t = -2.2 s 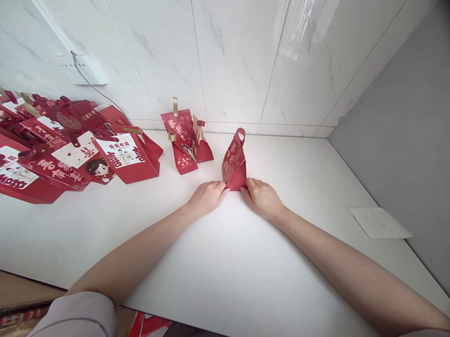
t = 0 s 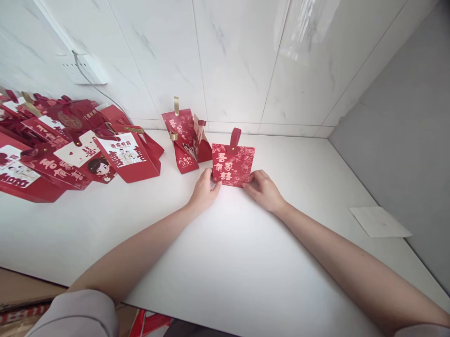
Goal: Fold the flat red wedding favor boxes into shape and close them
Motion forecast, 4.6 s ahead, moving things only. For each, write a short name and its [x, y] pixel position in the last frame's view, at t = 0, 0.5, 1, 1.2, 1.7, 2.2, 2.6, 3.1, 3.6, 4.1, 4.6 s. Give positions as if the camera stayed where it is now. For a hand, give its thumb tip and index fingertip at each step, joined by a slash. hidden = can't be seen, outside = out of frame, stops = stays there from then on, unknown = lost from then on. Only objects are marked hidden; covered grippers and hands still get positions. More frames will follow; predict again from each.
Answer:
red floral favor box with red ribbon loop: [233, 166] [233, 167] [225, 170] [226, 169] [226, 165] [236, 166] [232, 168] [240, 172] [246, 179] [254, 192] [256, 191]
left hand: [220, 182]/[217, 175] [220, 184]/[219, 169] [231, 191]/[214, 158] [226, 185]/[218, 161] [221, 185]/[218, 163] [227, 187]/[225, 181] [229, 189]/[224, 186] [234, 194]/[224, 177] [233, 192]/[234, 173] [239, 201]/[245, 187] [238, 201]/[241, 182]
right hand: [245, 183]/[249, 184] [243, 191]/[243, 190] [233, 212]/[224, 208] [236, 207]/[227, 203] [243, 186]/[244, 171] [244, 187]/[247, 190] [245, 189]/[246, 194] [233, 206]/[231, 206] [264, 173]/[263, 161] [268, 166]/[253, 162] [262, 170]/[255, 152]

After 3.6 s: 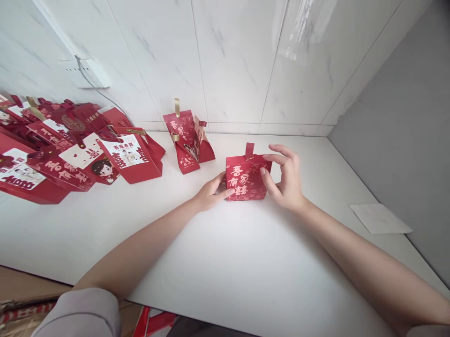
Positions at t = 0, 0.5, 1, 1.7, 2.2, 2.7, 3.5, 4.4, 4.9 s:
red floral favor box with red ribbon loop: [247, 178] [254, 190] [256, 189] [256, 189] [260, 190] [260, 194] [259, 200] [249, 203] [242, 214]
left hand: [234, 191]/[236, 172] [240, 200]/[246, 185] [240, 199]/[242, 181] [239, 201]/[240, 179] [249, 172]/[259, 160] [257, 178]/[251, 173] [255, 179]/[249, 188] [235, 173]/[247, 157] [226, 175]/[241, 156]
right hand: [265, 171]/[263, 159] [268, 164]/[253, 161] [262, 168]/[255, 151] [262, 168]/[264, 168] [270, 161]/[267, 163] [273, 160]/[270, 174] [264, 177]/[268, 183] [280, 159]/[258, 170] [254, 208]/[254, 223]

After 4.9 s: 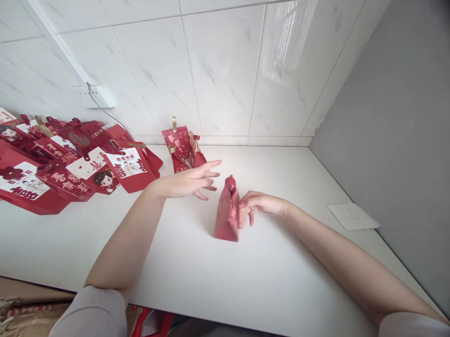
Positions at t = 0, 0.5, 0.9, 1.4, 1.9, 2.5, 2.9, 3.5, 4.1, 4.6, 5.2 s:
red floral favor box with red ribbon loop: [228, 213] [211, 204] [204, 194] [204, 197] [203, 198] [203, 198] [203, 199] [203, 196] [202, 191] [202, 196] [212, 202]
right hand: [240, 208]/[241, 222] [236, 224]/[224, 223] [239, 214]/[237, 220] stops

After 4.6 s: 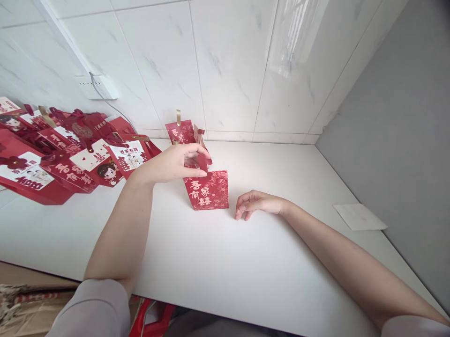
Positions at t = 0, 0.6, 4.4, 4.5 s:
red floral favor box with red ribbon loop: [207, 190] [217, 196] hidden hidden
left hand: [208, 173]/[208, 163] [210, 186]/[209, 178] unknown
right hand: [240, 211]/[238, 214] [240, 211]/[238, 214] [240, 200]/[238, 204] [238, 203]/[236, 208]

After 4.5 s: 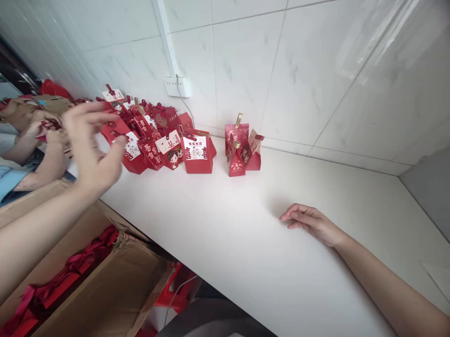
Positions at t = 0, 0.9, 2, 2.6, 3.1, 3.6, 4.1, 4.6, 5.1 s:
red bride-and-groom favor box with gold ribbon loop: [237, 162] [265, 173] [295, 181] [288, 177] [291, 177] [291, 177] [290, 178] [294, 181] [293, 181]
left hand: [129, 138]/[114, 116] [259, 166]/[261, 165] [283, 182]/[280, 176] [274, 178]/[272, 173] [278, 187]/[281, 184] [270, 176]/[272, 172] [271, 182]/[269, 178] [282, 198]/[273, 198] [281, 196]/[273, 199]
right hand: [291, 213]/[286, 217] [297, 199]/[302, 181] [310, 191]/[312, 173] [304, 193]/[305, 177] [304, 194]/[296, 191] [307, 191]/[297, 191] [308, 192]/[299, 193] [305, 200]/[302, 188] [296, 200]/[298, 205]

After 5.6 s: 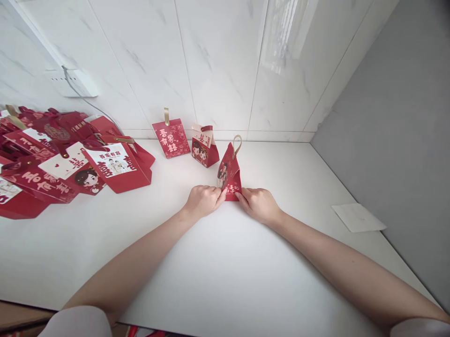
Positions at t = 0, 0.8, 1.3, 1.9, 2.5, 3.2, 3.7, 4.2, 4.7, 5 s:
red bride-and-groom favor box with gold ribbon loop: [230, 176] [230, 178] [230, 177] [231, 176] [232, 164] [230, 173] stops
left hand: [224, 191]/[216, 199] [224, 196]/[216, 206] [223, 199]/[212, 208] [223, 191]/[218, 194] [224, 188]/[218, 182] [218, 180]/[222, 177] stops
right hand: [238, 194]/[244, 202] [240, 197]/[243, 206] [239, 198]/[242, 206] [236, 193]/[242, 198] [240, 186]/[243, 173] [245, 180]/[245, 186] [245, 179]/[241, 186] [244, 182]/[241, 187] stops

